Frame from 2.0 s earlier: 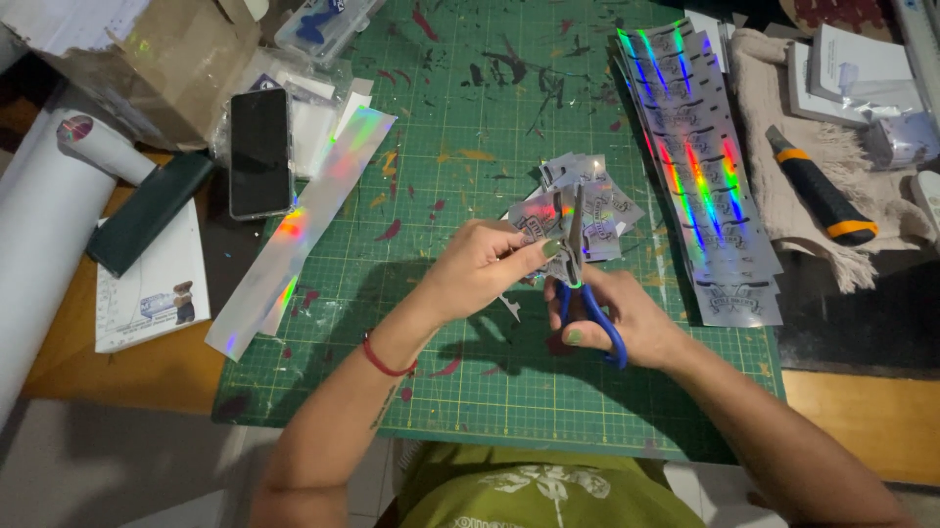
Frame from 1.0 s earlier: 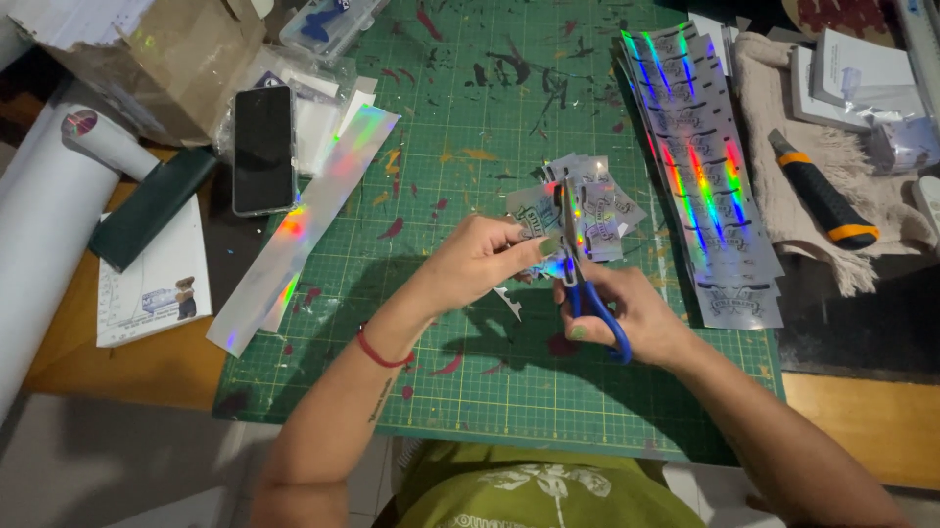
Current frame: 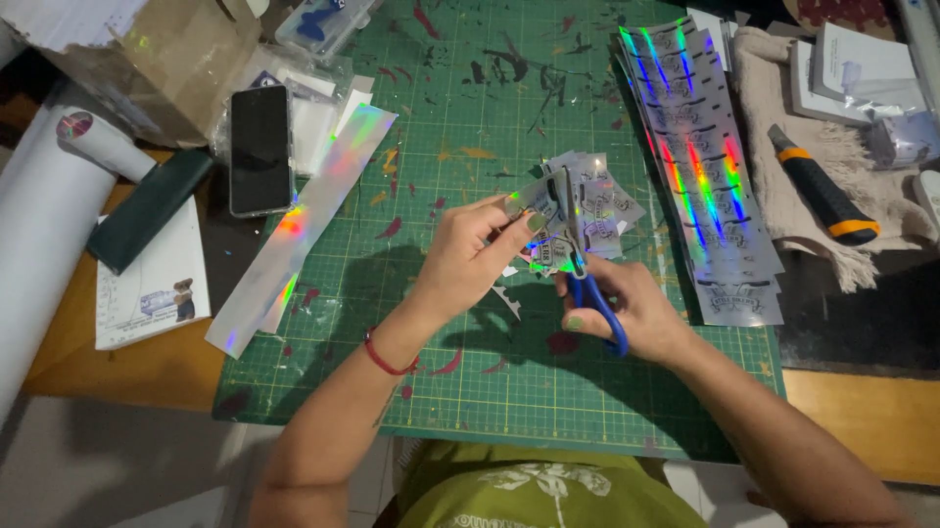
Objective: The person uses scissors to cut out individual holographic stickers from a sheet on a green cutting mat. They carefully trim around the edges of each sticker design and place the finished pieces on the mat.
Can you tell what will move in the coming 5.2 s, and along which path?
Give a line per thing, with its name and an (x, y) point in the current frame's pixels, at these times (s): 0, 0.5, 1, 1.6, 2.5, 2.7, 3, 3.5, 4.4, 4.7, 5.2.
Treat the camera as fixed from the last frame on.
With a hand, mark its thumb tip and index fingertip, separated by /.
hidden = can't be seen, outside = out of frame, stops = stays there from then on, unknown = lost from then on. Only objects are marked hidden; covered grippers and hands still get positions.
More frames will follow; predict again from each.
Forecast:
holographic sticker with black lettering: (540, 226) (542, 228) (539, 235) (545, 238) (565, 242) (570, 244) (574, 244) (557, 246) (551, 257) stops
left hand: (531, 221)/(514, 257) (531, 222)/(515, 259) (527, 226)/(514, 259) (530, 232)/(517, 261) (559, 240)/(547, 274) (555, 240)/(543, 277) (565, 234)/(555, 275) (542, 239)/(534, 268) (533, 247)/(524, 274) stops

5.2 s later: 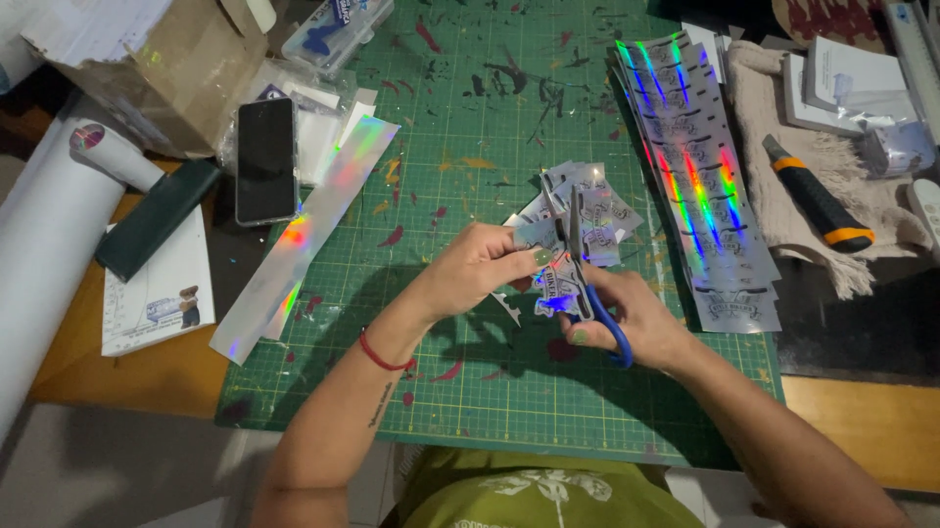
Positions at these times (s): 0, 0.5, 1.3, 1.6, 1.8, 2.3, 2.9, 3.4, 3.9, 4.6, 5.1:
blue-handled scissors: (579, 276) (578, 274) (580, 273) (580, 272) (580, 272) (579, 270) (579, 264) (567, 269) (571, 271) (563, 278) (560, 286)
holographic sticker with black lettering: (551, 270) (550, 271) (552, 275) (553, 277) (554, 276) (551, 273) (557, 267) (540, 265) (534, 279) (515, 286) (501, 287)
left hand: (536, 260)/(525, 286) (536, 260)/(528, 287) (540, 265)/(535, 290) (540, 266)/(537, 291) (541, 267)/(537, 290) (535, 263)/(533, 284) (549, 245)/(560, 235) (539, 227)/(545, 244) (552, 238)/(553, 253) (528, 246)/(529, 260) (518, 256)/(512, 273)
right hand: (566, 331)/(553, 305) (565, 331)/(556, 308) (563, 329)/(557, 306) (559, 327)/(555, 305) (558, 327)/(555, 306) (562, 325)/(556, 302) (547, 317)/(558, 293) (547, 324)/(561, 307) (549, 323)/(559, 305) (550, 332)/(555, 315) (550, 337)/(561, 328)

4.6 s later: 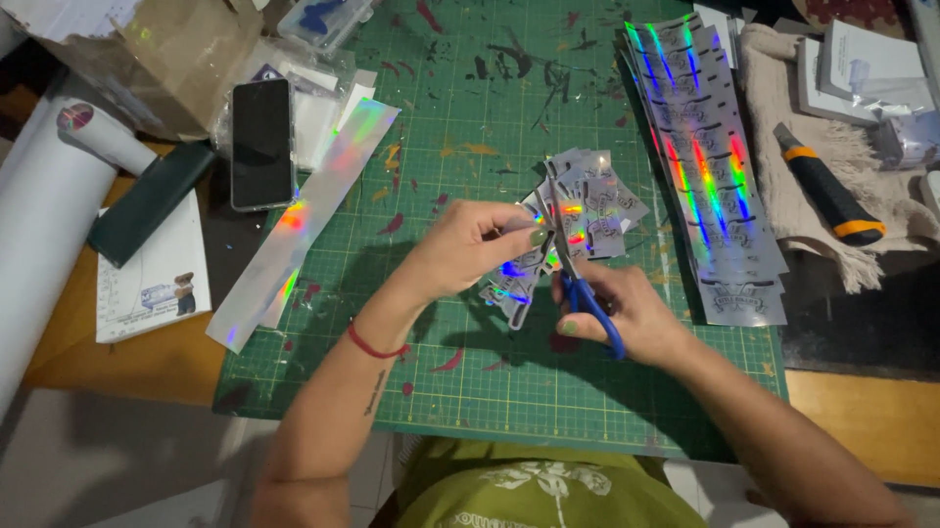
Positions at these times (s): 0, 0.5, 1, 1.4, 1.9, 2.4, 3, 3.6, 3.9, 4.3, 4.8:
blue-handled scissors: (568, 268) (566, 277) (604, 240) (578, 256) (579, 256) (584, 255) (579, 256) (575, 260) stops
holographic sticker with black lettering: (519, 276) (505, 278) (555, 206) (523, 198) (529, 205) (535, 210) (526, 200) (530, 188) (528, 187) (535, 197) (531, 180)
left hand: (533, 235)/(534, 250) (523, 246)/(516, 263) (586, 299)/(574, 192) (529, 207)/(545, 220) (550, 210)/(552, 243) (556, 217)/(558, 253) (539, 218)/(547, 242) (532, 210)/(525, 240) (538, 216)/(527, 237) (544, 218)/(544, 200) (543, 215)/(531, 241)
right hand: (554, 324)/(559, 306) (554, 329)/(566, 320) (575, 283)/(574, 281) (557, 306)/(561, 290) (558, 308)/(559, 287) (559, 307)/(558, 286) (563, 311)/(567, 293) (557, 314)/(562, 299) (559, 315)/(562, 302) (558, 321)/(563, 303) (556, 323)/(564, 308)

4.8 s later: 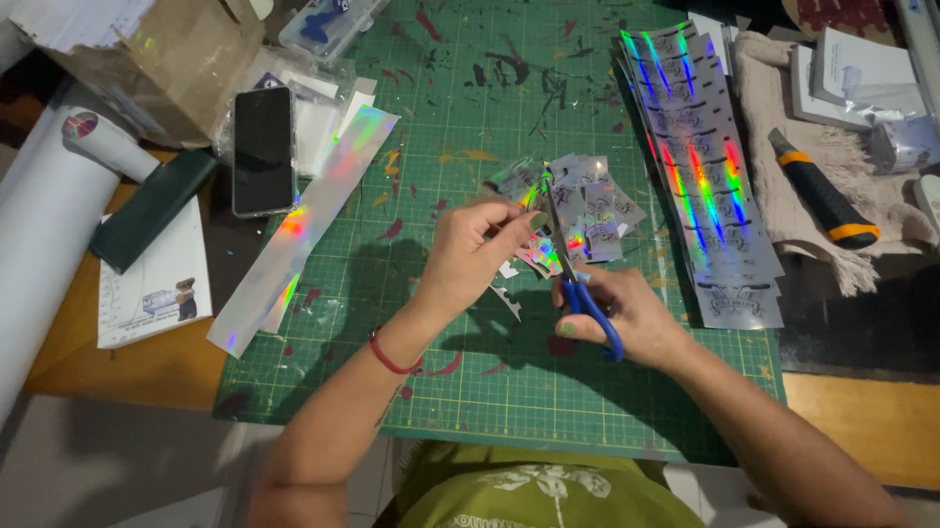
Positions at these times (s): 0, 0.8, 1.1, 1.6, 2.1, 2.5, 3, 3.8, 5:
holographic sticker with black lettering: (527, 186) (540, 187) (550, 191) (553, 194) (529, 227) (523, 239) (520, 240) (520, 235) (505, 240)
left hand: (539, 221)/(528, 246) (544, 220)/(535, 241) (548, 224)/(536, 243) (546, 223)/(541, 243) (546, 247)/(545, 257) (556, 253)/(549, 262) (565, 250)/(550, 268) (563, 244)/(558, 269) (540, 268)/(526, 290)
right hand: (552, 327)/(561, 312) (553, 333)/(560, 313) (547, 342)/(553, 320) (550, 335)/(555, 315) (556, 334)/(552, 306) (554, 337)/(549, 302) (567, 340)/(545, 302) (560, 336)/(553, 305) (556, 344)/(550, 322)

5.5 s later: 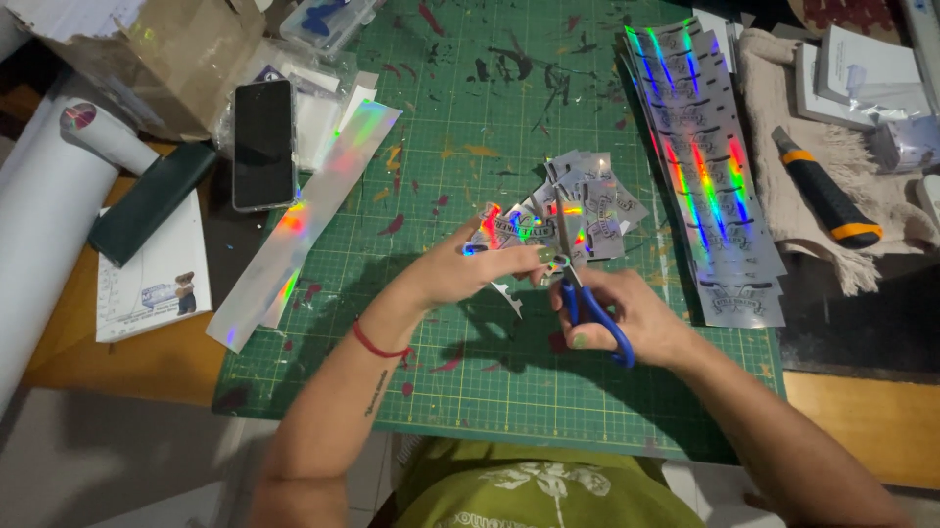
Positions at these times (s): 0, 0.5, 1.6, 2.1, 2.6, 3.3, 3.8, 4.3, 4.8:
blue-handled scissors: (570, 274) (566, 281) (584, 265) (581, 267) (585, 263) (586, 261) (591, 260) (588, 259) (583, 261)
holographic sticker with black lettering: (513, 233) (506, 233) (531, 238) (523, 236) (535, 244) (533, 240) (542, 235) (542, 249) (543, 261)
left hand: (545, 264)/(532, 284) (536, 272)/(521, 283) (571, 232)/(557, 263) (555, 230)/(527, 269) (564, 230)/(552, 265) (562, 224)/(543, 270) (570, 232)/(554, 258) (543, 219)/(544, 207) (549, 229)/(550, 236)
right hand: (562, 341)/(558, 316) (564, 346)/(565, 325) (566, 333)/(556, 299) (569, 331)/(564, 306) (569, 325)/(557, 297) (570, 326)/(567, 302) (579, 325)/(574, 299) (579, 316)/(578, 295) (569, 325)/(570, 301)

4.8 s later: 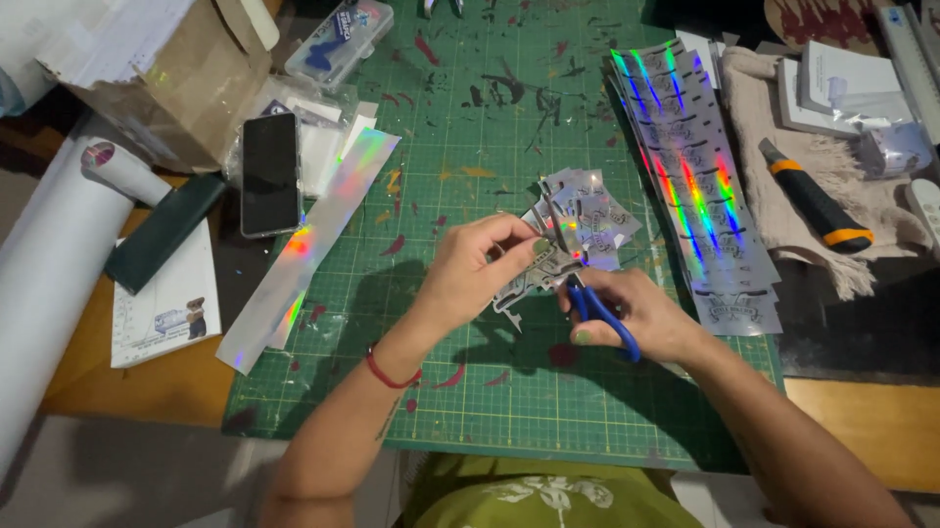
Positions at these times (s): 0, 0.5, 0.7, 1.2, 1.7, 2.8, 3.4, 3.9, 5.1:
blue-handled scissors: (574, 274) (571, 280) (571, 280) (577, 280) (577, 279) (576, 274) (586, 260) (565, 276) (564, 278)
holographic sticker with black lettering: (535, 276) (537, 285) (540, 286) (559, 293) (558, 294) (541, 280) (541, 228) (507, 235) (500, 238)
left hand: (539, 246)/(540, 252) (544, 251)/(542, 258) (545, 254)/(543, 263) (555, 259)/(553, 268) (553, 259)/(550, 273) (533, 250)/(540, 262) (526, 240)/(536, 271) (540, 235)/(534, 243) (529, 245)/(527, 261)
right hand: (562, 337)/(564, 314) (561, 342)/(557, 318) (563, 344)/(556, 320) (560, 344)/(557, 322) (559, 345)/(560, 317) (561, 331)/(566, 314) (565, 315)/(569, 297) (551, 332)/(555, 311) (553, 335)/(555, 317)

